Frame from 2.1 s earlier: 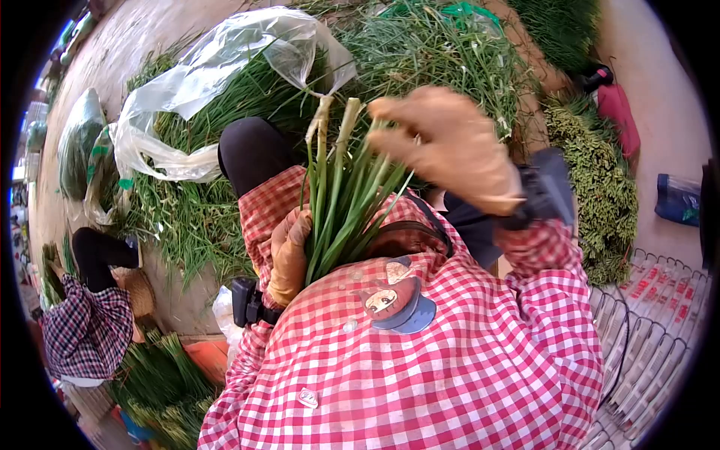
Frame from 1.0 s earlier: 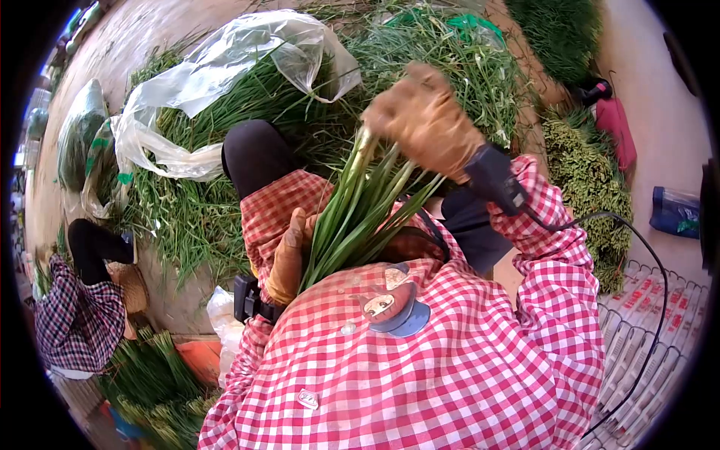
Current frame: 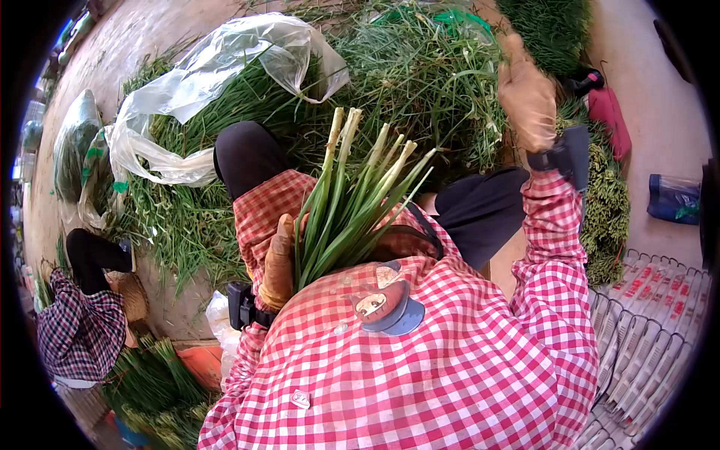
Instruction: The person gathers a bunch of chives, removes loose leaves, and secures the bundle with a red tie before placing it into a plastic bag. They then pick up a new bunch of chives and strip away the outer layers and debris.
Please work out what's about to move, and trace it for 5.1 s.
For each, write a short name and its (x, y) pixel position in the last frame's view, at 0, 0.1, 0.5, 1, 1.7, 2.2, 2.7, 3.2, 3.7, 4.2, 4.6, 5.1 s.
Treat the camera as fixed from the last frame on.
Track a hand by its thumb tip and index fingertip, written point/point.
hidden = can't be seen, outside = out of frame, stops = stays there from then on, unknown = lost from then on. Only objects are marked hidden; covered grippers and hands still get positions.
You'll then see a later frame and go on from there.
small bunch of cleaned chives: (343, 214) (345, 213) (354, 219) (341, 216) (350, 203) (323, 195) (340, 207) (335, 209) (308, 216) (327, 209) (339, 208) (340, 213)
left hand: (277, 221)/(311, 215) (283, 228)/(317, 217) (312, 243)/(330, 218) (283, 226)/(311, 214) (313, 210)/(301, 162) (327, 223)/(340, 216) (313, 221)/(332, 219) (306, 220)/(331, 207) (281, 217)/(308, 202) (299, 225)/(314, 210) (308, 227)/(313, 209) (296, 225)/(318, 214)
right hand: (480, 60)/(483, 62) (421, 115)/(425, 87) (372, 168)/(388, 164) (483, 81)/(486, 80) (373, 136)/(321, 155) (447, 106)/(431, 105) (410, 108)/(407, 95) (396, 136)/(394, 145) (456, 82)/(455, 67) (368, 193)/(365, 171) (435, 78)/(433, 50) (414, 32)/(406, 39)

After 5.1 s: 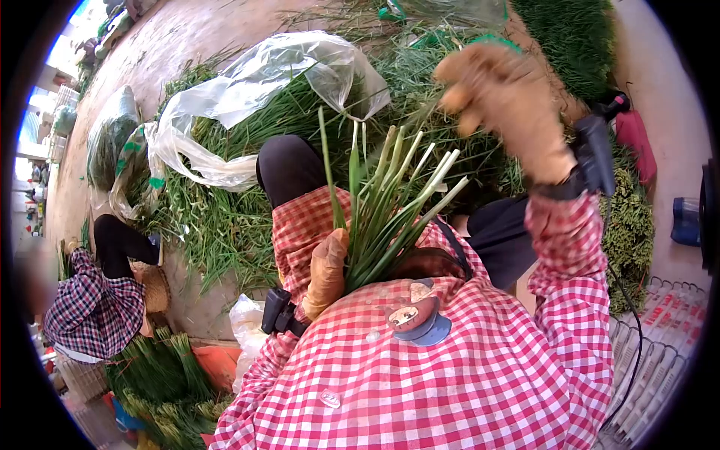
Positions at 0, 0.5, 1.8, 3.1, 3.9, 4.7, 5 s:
small bunch of cleaned chives: (380, 225) (392, 218) (393, 223) (377, 205) (367, 204) (381, 201) (435, 172)
left hand: (337, 232)/(359, 224) (355, 240)/(364, 232) (369, 225)/(392, 231) (335, 208)/(378, 209) (337, 209)/(376, 222) (340, 206)/(377, 207) (390, 169)/(412, 175)
right hand: (456, 61)/(449, 66) (365, 157)/(377, 152) (427, 149)/(402, 150) (413, 219)/(408, 203) (414, 259)/(406, 259) (499, 164)/(477, 147) (439, 160)/(417, 133)

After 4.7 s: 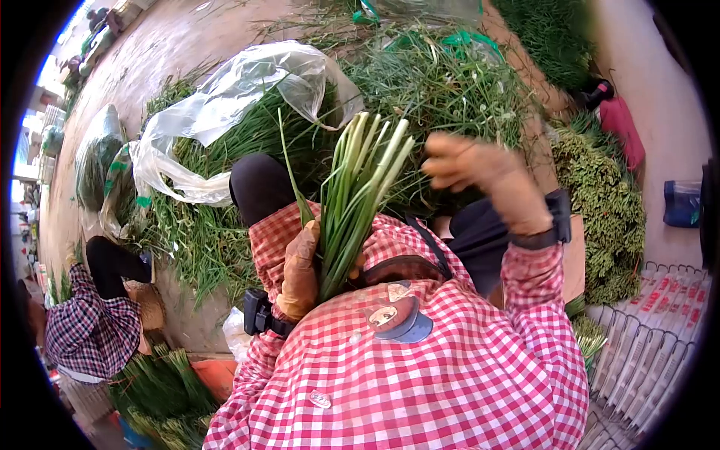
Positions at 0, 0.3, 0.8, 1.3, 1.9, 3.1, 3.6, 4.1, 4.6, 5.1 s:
small bunch of cleaned chives: (351, 214) (400, 181) (506, 161) (351, 21) outside (600, 304) (472, 231) (355, 172) (344, 169) (390, 157)
red tie: hidden hidden hidden hidden hidden hidden hidden (536, 173) (523, 177) (596, 252)
left hand: (309, 221)/(348, 219) (356, 182)/(381, 185) (409, 149)/(395, 128) unknown
right hand: (466, 170)/(443, 153) (402, 171)/(382, 143) (489, 150)/(459, 146) (412, 162)/(403, 157) (483, 56)/outside (590, 315)/(598, 313) (478, 265)/(489, 258) (538, 178)/(535, 181) (518, 192)/(517, 200) (609, 237)/(599, 241)

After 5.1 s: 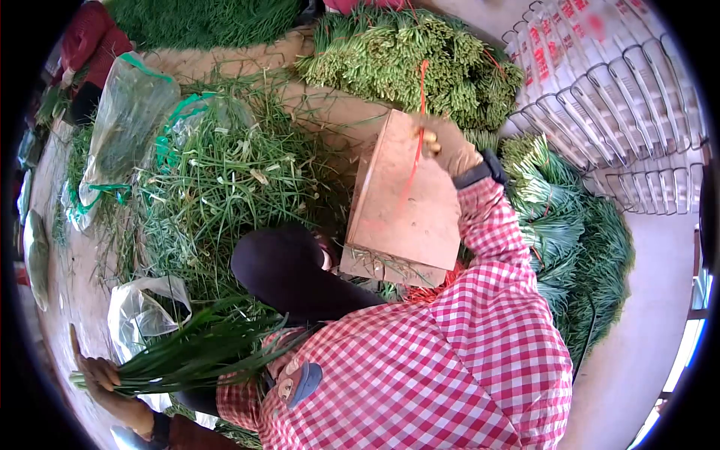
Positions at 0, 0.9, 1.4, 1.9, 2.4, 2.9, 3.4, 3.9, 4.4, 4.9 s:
small bunch of cleaned chives: (186, 360) (414, 263) (397, 183) (295, 335) stops
red tie: (420, 144) (443, 345) (396, 226) hidden hidden hidden hidden hidden hidden hidden
large clear plastic bag: (137, 321) (137, 321) (137, 321) (137, 321) (142, 365) (141, 401) stops
thick bunch of untrimmed chives: hidden hidden hidden hidden hidden hidden (141, 395) (149, 370) (146, 376) (147, 385)
left hand: (82, 361)/(73, 338) outside/(491, 31) (105, 421)/(93, 400) outside (159, 410)/(156, 402) (149, 435)/(147, 442) (124, 419)/(127, 423) (130, 421)/(124, 426) (124, 421)/(119, 427) (131, 431)/(134, 432)
right hand: (416, 115)/(411, 131) (438, 328)/(428, 218) (403, 218)/(399, 175) (150, 297)/(135, 275) (165, 388)/(167, 384) (132, 393)/(125, 390) (139, 387)/(136, 388) (145, 358)/(135, 362) (145, 367)/(138, 365) (135, 363)/(131, 375)

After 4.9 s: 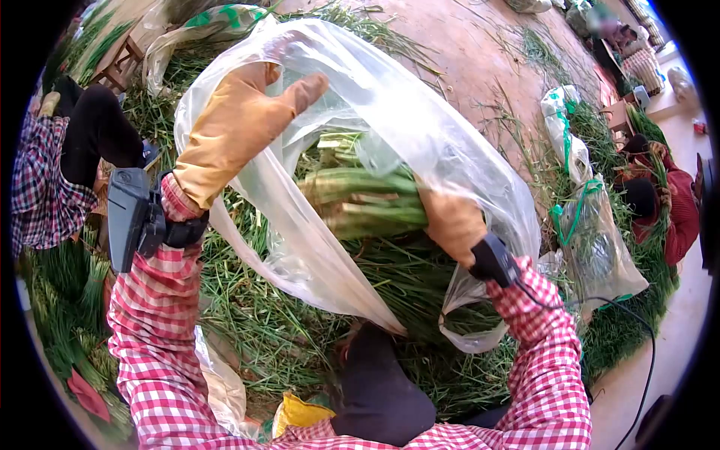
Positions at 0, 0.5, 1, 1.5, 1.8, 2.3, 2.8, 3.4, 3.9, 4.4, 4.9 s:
large clear plastic bag: (360, 135) (385, 170) (390, 191) (393, 205) (404, 172) (420, 188) stops
thick bunch of untrimmed chives: (388, 202) (456, 267) (427, 286) (425, 303) (420, 302) (613, 285) hidden hidden outside outside outside
left hand: (327, 83)/(306, 67) (323, 169)/(317, 158) (378, 237)/(376, 227) (388, 302)/(385, 290) (380, 152)/(387, 131) (487, 295)/(486, 214) unknown
right hand: (438, 211)/(418, 171) (495, 282)/(510, 241) (472, 286)/(462, 251) (448, 265)/(437, 250) (457, 287)/(438, 253) (560, 319)/(579, 290) unknown

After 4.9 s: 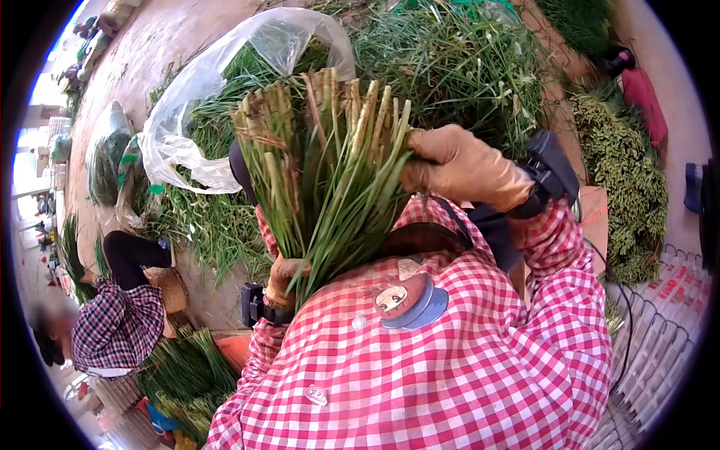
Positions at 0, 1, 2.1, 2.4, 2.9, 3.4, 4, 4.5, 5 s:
thick bunch of untrimmed chives: (326, 197) (340, 179) (334, 186) (362, 183) (378, 218) (370, 180) (354, 216) (353, 219) (366, 206)
thin bunch of untrimmed chives: hidden hidden hidden hidden (262, 176) (150, 223) (201, 143) (238, 108) (238, 108)
left hand: (296, 264)/(304, 257) (319, 247)/(321, 216) (295, 235)/(307, 234) (318, 221)/(333, 215) (225, 197)/(285, 155) (143, 230)/(154, 195) (202, 154)/(205, 149) (176, 88)/(176, 81) (355, 268)/(375, 198)
right hand: (394, 173)/(379, 152) (410, 162)/(370, 136) (473, 162)/(490, 123) (434, 113)/(391, 85) (462, 140)/(433, 106) (478, 63)/(457, 53) (439, 105)/(419, 94) (437, 111)/(421, 103) (424, 86)/(409, 74)

